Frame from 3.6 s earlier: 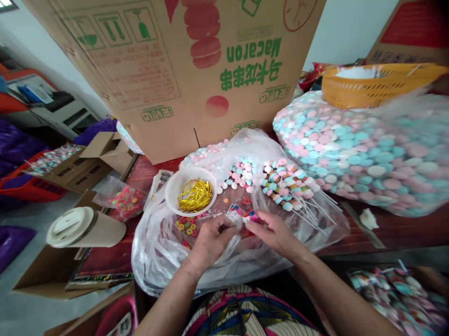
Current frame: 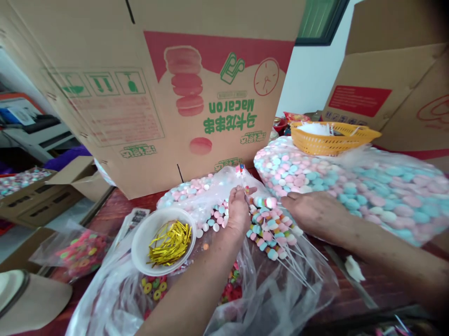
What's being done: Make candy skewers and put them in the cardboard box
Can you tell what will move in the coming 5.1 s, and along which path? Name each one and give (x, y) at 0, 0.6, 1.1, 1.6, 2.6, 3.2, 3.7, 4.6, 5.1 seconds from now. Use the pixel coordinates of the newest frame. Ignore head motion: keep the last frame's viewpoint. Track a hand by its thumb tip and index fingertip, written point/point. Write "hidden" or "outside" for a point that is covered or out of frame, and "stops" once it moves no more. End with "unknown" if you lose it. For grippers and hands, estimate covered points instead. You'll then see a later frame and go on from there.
clear printed candy wrapper: (241, 177) (205, 202) (183, 284) (203, 301) (199, 322) (201, 296) outside outside outside
pastel marshmallow skewer: (265, 203) (260, 214) (241, 257) (229, 291) (196, 329) (205, 294) outside outside outside
left hand: (240, 187)/(247, 191) (197, 216)/(203, 220) (163, 288)/(178, 279) (217, 332)/(217, 274) (205, 313)/(208, 325) (207, 299)/(206, 301) (205, 322)/outside (121, 324)/(131, 322) (125, 311)/(127, 315)
right hand: (293, 208)/(286, 210) (272, 236)/(268, 247) (293, 265)/(279, 266) (272, 284)/(269, 297) (237, 275)/(244, 286) (205, 297)/(211, 310) (209, 285)/(203, 279) (174, 254)/(175, 258) (152, 271)/(153, 276)

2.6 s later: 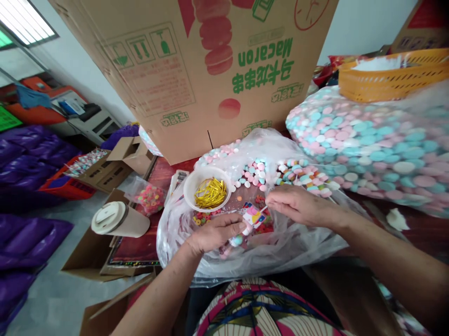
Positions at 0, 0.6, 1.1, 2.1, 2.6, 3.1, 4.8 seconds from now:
clear printed candy wrapper: (243, 231) (241, 219) (235, 248) (185, 248) (186, 246) (204, 247) (204, 230)
pastel marshmallow skewer: (241, 234) (244, 218) (234, 249) (185, 249) (186, 248) (204, 247) (203, 232)
gold twist tie: hidden hidden hidden hidden (199, 201) (201, 220) (202, 239)
left hand: (247, 224)/(249, 235) (247, 219)/(245, 223) (245, 234)/(247, 247) (187, 232)/(192, 233) (189, 224)/(190, 228) (205, 226)/(206, 235) (204, 235)/(216, 238)
right hand: (272, 203)/(277, 213) (245, 219)/(249, 229) (249, 208)/(243, 206) (213, 199)/(213, 203) (201, 204)/(202, 209) (207, 222)/(191, 205) (203, 238)/(215, 252)

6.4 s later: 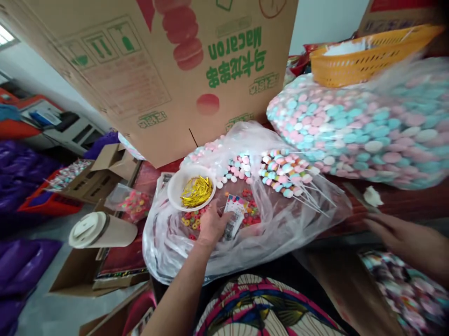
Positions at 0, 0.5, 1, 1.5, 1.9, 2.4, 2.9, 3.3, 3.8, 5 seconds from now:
clear printed candy wrapper: (232, 217) (232, 216) (234, 216) (234, 210) (234, 208) (236, 206) (229, 207) (227, 205) (228, 212) (222, 195)
pastel marshmallow skewer: hidden hidden hidden hidden hidden hidden (290, 188) (273, 196) (265, 204) (256, 212)
left hand: (227, 213)/(222, 204) (225, 216)/(228, 211) (227, 213)/(232, 209) (230, 208)/(231, 213) (240, 217)/(237, 223) (243, 215)/(243, 223) (219, 211)/(224, 212) (215, 209)/(221, 213) (218, 212)/(216, 225) (224, 209)/(227, 215)
right hand: (341, 219)/(341, 222) (242, 204)/(239, 207) (243, 210)/(239, 211) (242, 207)/(243, 211) (244, 210)/(250, 216) (255, 196)/(267, 210) (304, 183)/(300, 187) (307, 203)/(294, 199) (309, 205)/(295, 204) (292, 221)/(278, 217)

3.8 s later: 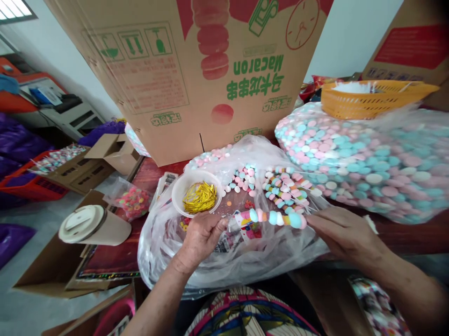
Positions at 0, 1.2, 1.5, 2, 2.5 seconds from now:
clear printed candy wrapper: (235, 222) (233, 204) (235, 207) (234, 208) (233, 215)
pastel marshmallow skewer: (274, 218) (265, 225) (261, 229) (252, 226) (286, 206)
left hand: (226, 221)/(221, 234) (235, 219)/(235, 225) (229, 221)/(233, 223) (230, 223)/(232, 215) (221, 222)/(226, 218)
right hand: (318, 225)/(304, 223) (302, 240)/(287, 233) (293, 244)/(277, 238) (273, 240)/(266, 246) (336, 221)/(321, 216)

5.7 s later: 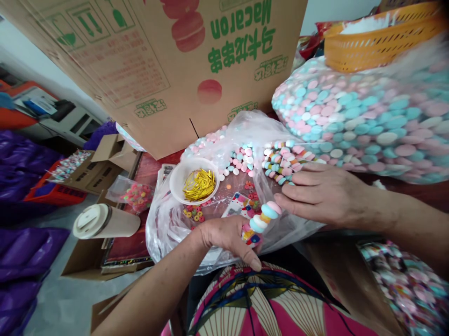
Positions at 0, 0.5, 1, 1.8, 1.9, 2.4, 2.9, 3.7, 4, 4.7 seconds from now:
clear printed candy wrapper: (250, 234) (255, 229) (242, 222) (241, 218) (241, 217) (228, 216) (232, 214) (229, 219) (229, 226) (230, 231)
pastel marshmallow skewer: (260, 222) (260, 226) (250, 221) (245, 216) (243, 217) (234, 215) (236, 214) (232, 217) (233, 223) (230, 232)
left hand: (265, 275)/(252, 253) (272, 250)/(265, 228) (251, 241)/(250, 227) (261, 240)/(251, 231) (263, 231)/(254, 226) (235, 227)/(229, 215) (234, 219)/(225, 210) (223, 230)/(227, 219) (231, 259)/(233, 246) unknown
right hand: (290, 202)/(278, 204) (276, 219)/(271, 226) (275, 215)/(269, 221) (267, 199)/(273, 209) (264, 205)/(267, 213) (266, 206)/(271, 214) (263, 205)/(270, 214) (261, 201)/(268, 211) (266, 200)/(260, 208) (248, 211)/(255, 217)

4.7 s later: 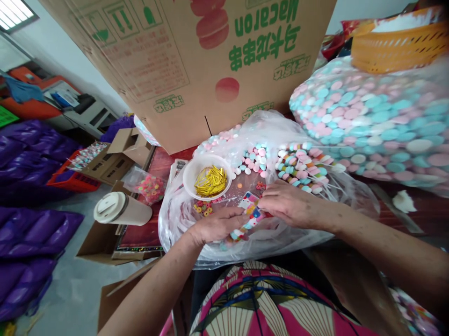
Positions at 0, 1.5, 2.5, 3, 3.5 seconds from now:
clear printed candy wrapper: (243, 228) hidden (188, 245) (189, 237) (201, 234)
pastel marshmallow skewer: (243, 229) hidden (188, 245) (189, 237) (201, 234)
gold twist tie: hidden hidden hidden (205, 174) (199, 207)
right hand: (263, 210)/(269, 216) (236, 224)/(222, 221) (214, 185)/(215, 188) (210, 177)/(208, 180) (200, 215)/(194, 210)

